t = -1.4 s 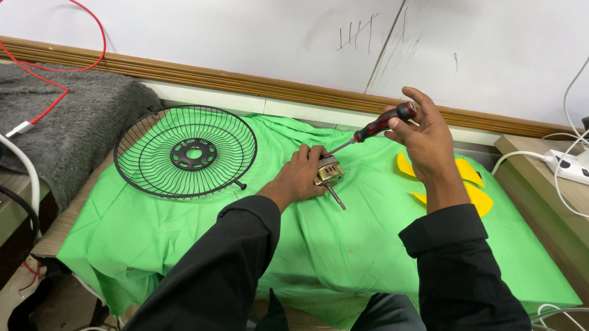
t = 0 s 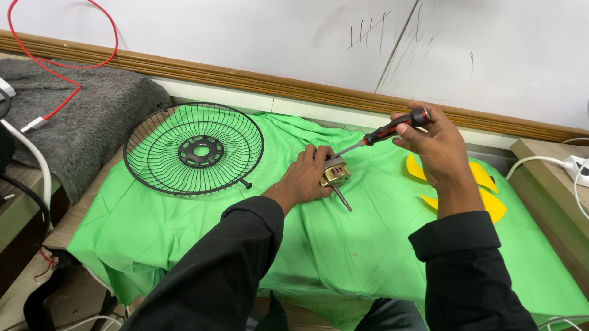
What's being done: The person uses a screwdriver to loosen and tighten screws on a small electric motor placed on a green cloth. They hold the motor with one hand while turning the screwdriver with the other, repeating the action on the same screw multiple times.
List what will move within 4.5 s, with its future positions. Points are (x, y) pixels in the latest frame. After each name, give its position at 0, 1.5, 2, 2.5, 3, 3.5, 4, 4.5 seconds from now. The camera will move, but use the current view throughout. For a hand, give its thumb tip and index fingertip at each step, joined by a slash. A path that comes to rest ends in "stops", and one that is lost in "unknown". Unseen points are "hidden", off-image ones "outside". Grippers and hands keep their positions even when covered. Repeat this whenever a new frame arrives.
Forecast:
right hand: (401, 126)/(408, 104) (397, 124)/(410, 95) (390, 123)/(410, 99) (391, 123)/(416, 89) (392, 125)/(413, 100) (386, 121)/(413, 105) (389, 115)/(422, 86) (398, 122)/(416, 100)

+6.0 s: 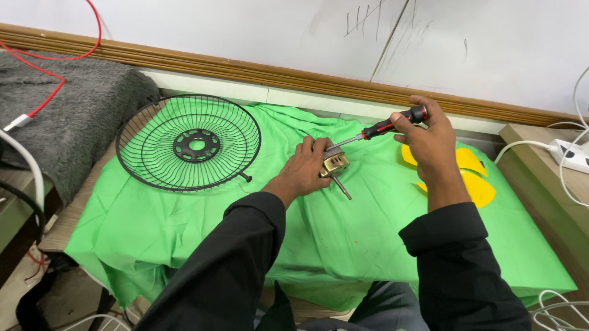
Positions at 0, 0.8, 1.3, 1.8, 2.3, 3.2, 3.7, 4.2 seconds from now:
right hand: (394, 118)/(408, 100) (394, 115)/(407, 99) (392, 115)/(405, 98) (394, 116)/(406, 100) (393, 117)/(406, 104) (392, 116)/(405, 103) (391, 115)/(414, 103) (383, 112)/(406, 80)

